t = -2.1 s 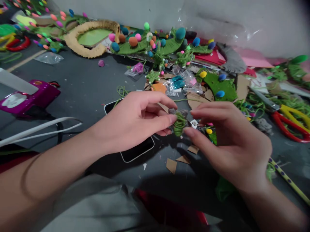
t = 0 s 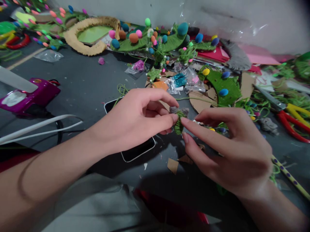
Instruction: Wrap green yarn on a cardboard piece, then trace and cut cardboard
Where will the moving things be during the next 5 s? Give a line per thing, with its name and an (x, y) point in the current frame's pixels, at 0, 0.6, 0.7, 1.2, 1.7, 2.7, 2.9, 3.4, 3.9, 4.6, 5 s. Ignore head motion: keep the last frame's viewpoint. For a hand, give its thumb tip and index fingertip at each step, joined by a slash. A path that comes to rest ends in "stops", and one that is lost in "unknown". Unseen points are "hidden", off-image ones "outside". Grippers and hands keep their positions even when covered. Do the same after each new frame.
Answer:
green yarn-wrapped ornament: (179, 120) (180, 120) (180, 120) (179, 120) (179, 120) (182, 125) (182, 127) stops
left hand: (179, 118)/(180, 112) (177, 119)/(180, 112) (177, 120)/(180, 112) (177, 120)/(181, 112) (176, 120)/(179, 113) (179, 123)/(183, 116) (181, 126)/(185, 118) (182, 128)/(187, 118) (183, 128)/(187, 119) stops
right hand: (189, 134)/(179, 126) (191, 134)/(185, 124) (191, 133)/(184, 124) (191, 133)/(186, 125) (190, 136)/(182, 122) (191, 128)/(193, 120) (189, 129)/(193, 121) (188, 130)/(194, 123) stops

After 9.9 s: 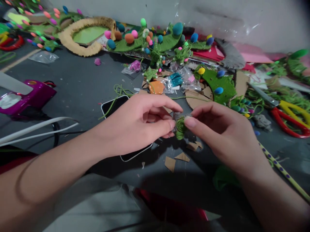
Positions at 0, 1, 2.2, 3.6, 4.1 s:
left hand: (175, 125)/(184, 116) (174, 125)/(182, 114) (176, 126)/(187, 115) (174, 126)/(187, 110) (178, 128)/(186, 117)
right hand: (183, 119)/(191, 121) (215, 102)/(212, 118) (179, 128)/(179, 128) stops

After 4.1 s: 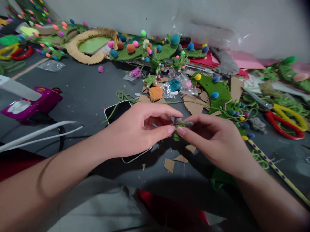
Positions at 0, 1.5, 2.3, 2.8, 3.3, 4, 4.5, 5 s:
green yarn-wrapped ornament: (178, 128) (179, 130) (180, 129) (176, 123) (176, 124) (175, 125) (175, 129) (169, 119)
left hand: (175, 131)/(183, 120) (175, 134)/(187, 121) (175, 132)/(183, 116) (171, 127)/(178, 117) (168, 128)/(175, 116) (169, 138)/(176, 115) (172, 141)/(177, 120) (166, 132)/(166, 108)
right hand: (176, 130)/(178, 132) (175, 138)/(179, 128) (203, 108)/(207, 131) (190, 116)/(181, 129) (182, 130)/(181, 120) (182, 130)/(183, 119) (191, 113)/(191, 118) (192, 120)/(195, 128)

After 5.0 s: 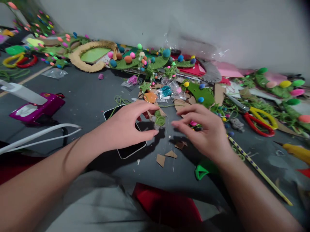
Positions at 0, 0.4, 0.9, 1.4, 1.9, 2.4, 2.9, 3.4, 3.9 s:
green yarn-wrapped ornament: (159, 120) (163, 116) (174, 126) (165, 104) (183, 125) (203, 139) (203, 143) (199, 141) (202, 147)
gray yarn piece: (237, 124) (237, 124) (237, 124) (237, 124) (248, 122) (255, 127) (210, 143) (206, 138) (206, 143)
left hand: (157, 131)/(158, 110) (162, 126)/(164, 104) (175, 138)/(174, 118) (169, 118)/(165, 96) (182, 138)/(181, 117) (201, 151)/(204, 126) (217, 162)/(207, 129) (208, 144)/(199, 129) (214, 154)/(201, 131)
right hand: (177, 120)/(180, 127) (225, 113)/(218, 115) (243, 136)/(235, 130) (248, 131)/(241, 123) (245, 129)/(248, 121) (260, 137)/(259, 127) (219, 155)/(217, 144) (235, 153)/(223, 144) (205, 166)/(208, 138)

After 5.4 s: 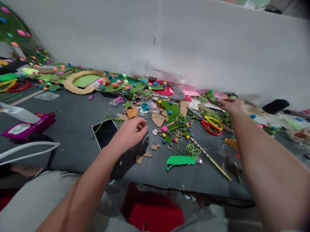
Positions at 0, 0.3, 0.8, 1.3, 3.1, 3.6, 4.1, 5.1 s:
brown cardboard piece with curved edge: (158, 120) (158, 120) (158, 120) hidden (153, 160) (155, 152) (157, 145) (162, 144)
small green decoration with pom-poms: (170, 130) (170, 130) (170, 130) (168, 131) (172, 129) (171, 128) (171, 127) (167, 135)
left hand: (149, 127)/(147, 127) (148, 127)/(147, 127) (147, 127)/(148, 127) (161, 127)/(160, 120) (149, 169)/(150, 158) unknown
right hand: (217, 92)/(221, 90) (204, 93)/(205, 93) (187, 92)/(190, 90) (165, 127)/(164, 126) (172, 129)/(174, 129) (173, 127)/(176, 127) (174, 125)/(176, 126) (174, 129)/(176, 130)

